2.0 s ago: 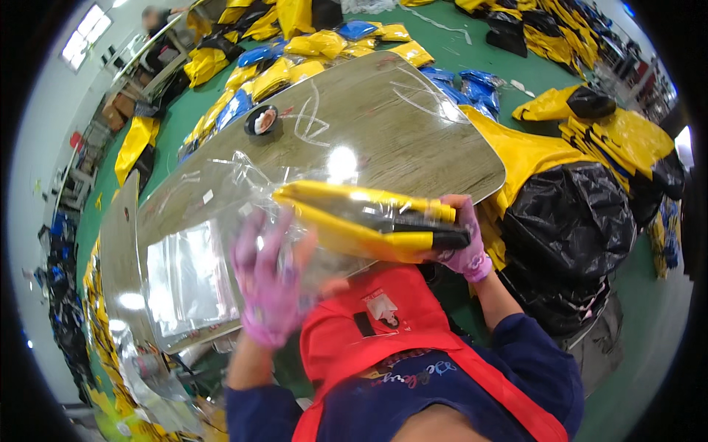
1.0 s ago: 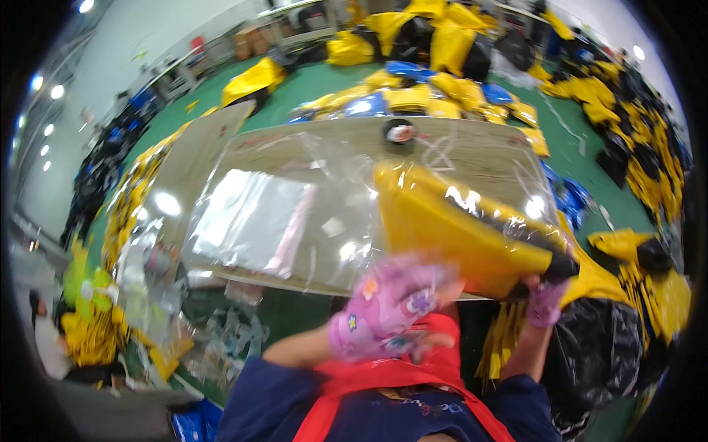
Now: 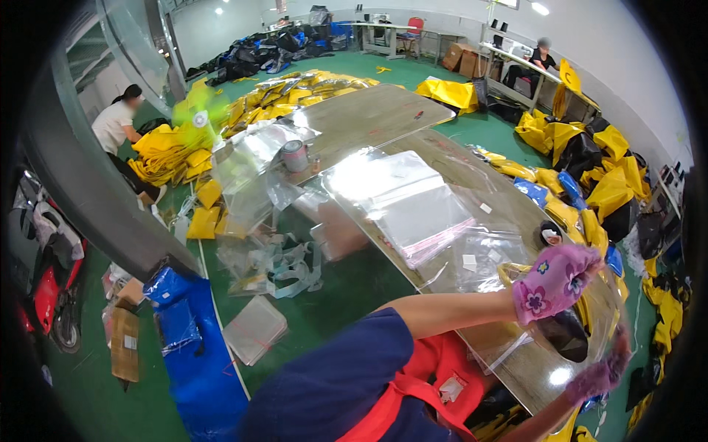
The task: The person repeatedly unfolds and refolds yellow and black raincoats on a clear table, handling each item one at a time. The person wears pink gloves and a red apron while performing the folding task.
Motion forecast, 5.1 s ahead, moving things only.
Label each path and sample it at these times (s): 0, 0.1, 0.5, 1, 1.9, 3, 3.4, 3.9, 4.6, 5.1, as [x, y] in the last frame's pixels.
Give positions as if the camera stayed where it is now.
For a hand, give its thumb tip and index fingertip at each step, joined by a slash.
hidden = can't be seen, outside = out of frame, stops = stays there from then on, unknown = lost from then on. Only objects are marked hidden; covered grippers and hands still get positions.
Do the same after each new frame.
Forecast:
yellow and black raincoat: [550, 320] [557, 319] [478, 369] [479, 357] [488, 357] [612, 283] stops
clear plastic bag: [548, 315] [558, 314] [491, 356] [492, 345] [491, 354] [612, 283] stops
small black bowl: [550, 234] [550, 234] [550, 234] [550, 234] [550, 234] [542, 240] [534, 252] [535, 251] [529, 266] [531, 269]
crumpled white tissue: [549, 235] [549, 235] [549, 235] [549, 235] [549, 235] hidden hidden [540, 225] [529, 258] [544, 250]
pinkish-brown wrapper scrap: [551, 238] [551, 238] [551, 238] [551, 238] [551, 238] [541, 245] [537, 247] [558, 239] [538, 255] [524, 264]
left hand: [592, 257]/[581, 264] [608, 249]/[601, 251] [527, 269]/[516, 277] [511, 275]/[511, 281] [455, 302]/[458, 304] [540, 247]/[535, 240] [535, 248]/[532, 244] [541, 217]/[541, 218] [524, 263]/[538, 254] [543, 246]/[546, 242]
right hand: [616, 333]/[622, 323] [636, 345]/[645, 334] [563, 328]/[556, 330] [516, 283]/[515, 278] [521, 381]/[521, 368] [571, 285]/[562, 285] [540, 249]/[542, 245] [559, 246]/[556, 246] [537, 264]/[538, 264] [543, 272]/[542, 275]

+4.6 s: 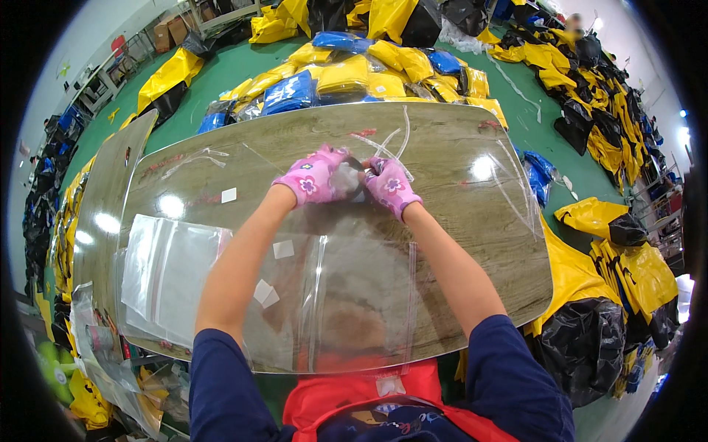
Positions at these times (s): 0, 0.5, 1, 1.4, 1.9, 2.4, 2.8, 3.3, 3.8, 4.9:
small black bowl: [354, 183] [359, 187] [358, 281] [264, 399] [250, 350] hidden hidden hidden hidden hidden
crumpled white tissue: [345, 177] [352, 155] [309, 160] stops
pinkish-brown wrapper scrap: [349, 168] [345, 191] [353, 285] [271, 397] [253, 352] hidden hidden hidden hidden hidden
yellow and black raincoat: [570, 315] [570, 315] [570, 315] [570, 315] [570, 315] [570, 315] [577, 317] [582, 316] [422, 309] [389, 287]
left hand: [342, 193]/[351, 163] [345, 154]/[346, 145] [336, 289]/[331, 253] [258, 408]/[254, 400] [264, 360]/[258, 351] [206, 359]/[191, 351] [341, 368]/[341, 349] [374, 292]/[413, 302] [239, 241]/[243, 243] [311, 336]/[287, 310]
right hand: [361, 174]/[364, 169] [378, 177]/[381, 179] [388, 267]/[393, 267] [327, 365]/[331, 357] [413, 358]/[412, 357] [494, 327]/[501, 319] [530, 321]/[543, 313] [464, 440]/[469, 434] [556, 310]/[551, 317] [515, 211]/[510, 210]

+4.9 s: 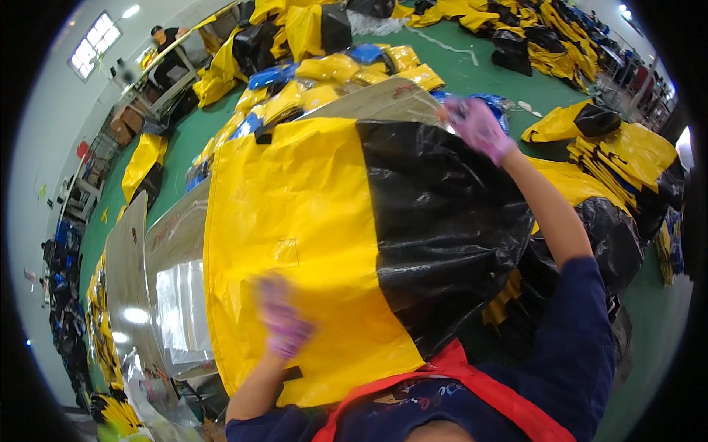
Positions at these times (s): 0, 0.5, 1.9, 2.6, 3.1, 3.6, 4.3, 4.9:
yellow and black raincoat: [354, 243] [328, 261] [378, 280] [378, 276] [355, 261] [363, 266] [355, 260] [313, 278]
left hand: [308, 304]/[279, 284] [428, 356]/[439, 337] [296, 302]/[285, 265] [421, 292]/[432, 258] [230, 332]/[227, 316] [231, 305]/[217, 294] [430, 249]/[430, 222] [226, 297]/[215, 296]
right hand: [440, 143]/[440, 145] [345, 146]/[354, 144] [387, 348]/[377, 324] [463, 307]/[455, 306] [435, 215]/[459, 216] [441, 215]/[460, 210] [452, 242]/[452, 213] [327, 291]/[334, 246]

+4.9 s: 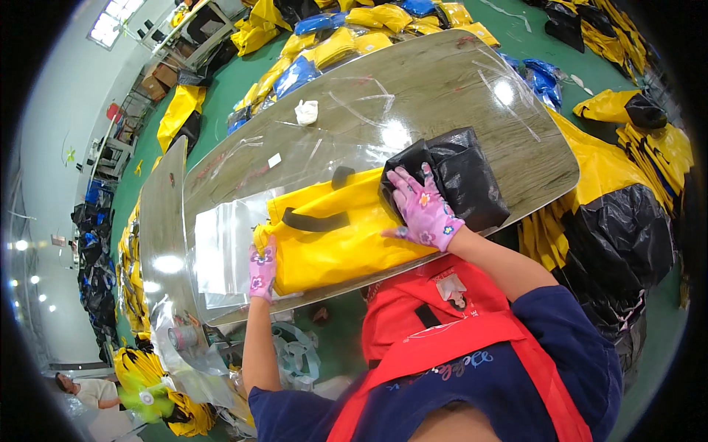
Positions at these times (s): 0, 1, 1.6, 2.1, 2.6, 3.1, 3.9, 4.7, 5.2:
yellow and black raincoat: [371, 215] [430, 196] [545, 152] [484, 231] [423, 272] [412, 281] [410, 280] [416, 285] [368, 235]
clear plastic bag: hidden [355, 186] [385, 208] [354, 210] [344, 213] [333, 205] [361, 191] [385, 205] [357, 221]
left hand: [272, 237]/[259, 237] [460, 180]/[457, 144] [399, 219]/[390, 193] [395, 229]/[397, 208] [389, 245]/[391, 217] [394, 281]/[388, 241] [380, 286]/[366, 263] [385, 299]/[387, 283] [393, 305]/[379, 292]
right hand: [385, 230]/[394, 184] [455, 223]/[461, 182] [547, 224]/[554, 202] [534, 237]/[522, 226] [476, 277]/[465, 252] [391, 207]/[396, 211] [435, 229]/[434, 218] [457, 255]/[448, 244] [453, 269]/[453, 227]

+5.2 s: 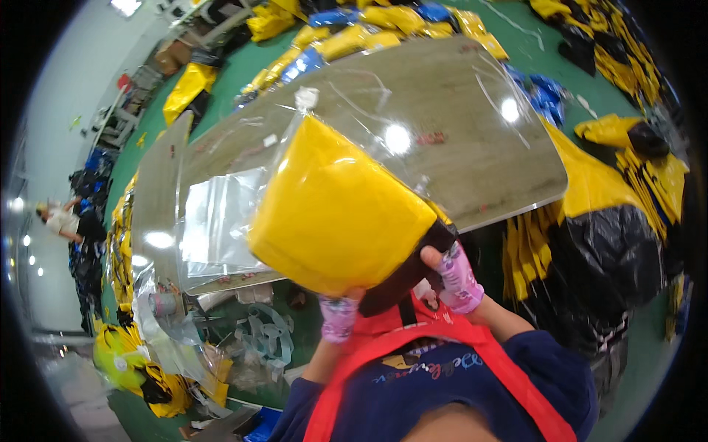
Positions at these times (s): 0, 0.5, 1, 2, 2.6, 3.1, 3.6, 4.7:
yellow and black raincoat: [345, 215] [350, 219] [399, 69] [427, 180] [413, 156] [384, 86] [382, 182] [401, 242]
clear plastic bag: [332, 193] [306, 193] [345, 46] [382, 177] [395, 159] [382, 79] [383, 175] [399, 213]
left hand: [363, 288]/[351, 274] [425, 265]/[420, 198] [466, 270]/[469, 242] [347, 228]/[324, 198] [309, 202]/[313, 184] [137, 107]/[163, 102] [305, 181]/[292, 153] [244, 151]/[274, 155]
right hand: [423, 256]/[430, 219] [429, 250]/[432, 206] [529, 116]/[535, 91] [519, 214]/[498, 129] [497, 163]/[489, 139] [526, 6]/outside [487, 125]/[448, 81] [500, 112]/[491, 119]

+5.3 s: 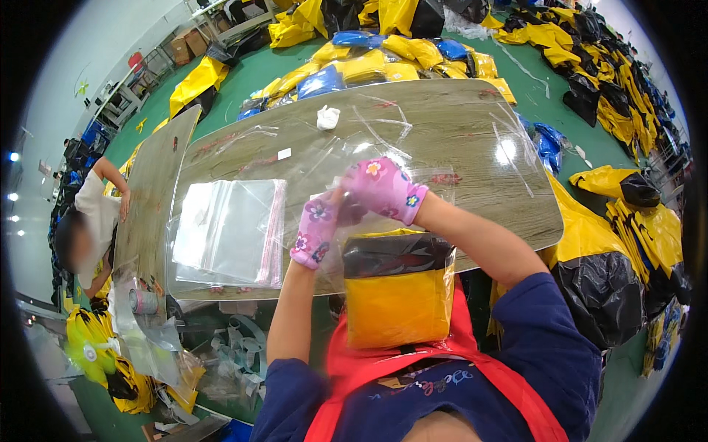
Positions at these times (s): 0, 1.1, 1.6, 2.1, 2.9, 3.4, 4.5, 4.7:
yellow and black raincoat: [398, 290] [403, 283] [406, 294] [463, 42] hidden hidden hidden hidden
clear plastic bag: [396, 271] [403, 277] [406, 288] [463, 42] hidden hidden hidden hidden
yellow and black raincoat: [586, 271] [586, 271] [586, 271] [612, 263] [409, 240] [410, 217] [409, 247] [416, 245]
left hand: [345, 187]/[356, 188] [317, 287]/[337, 276] [332, 279]/[326, 262] [416, 162]/[430, 172] [255, 201]/[248, 200] [255, 213]/[249, 207] [245, 245]/[246, 229] [273, 229]/[279, 204]
right hand: [353, 190]/[350, 186] [465, 268]/[447, 267] [516, 247]/[525, 225] [600, 226]/[599, 234] [546, 180]/[551, 173] [539, 157]/[545, 136] [489, 292]/[463, 277] [468, 304]/[450, 281]

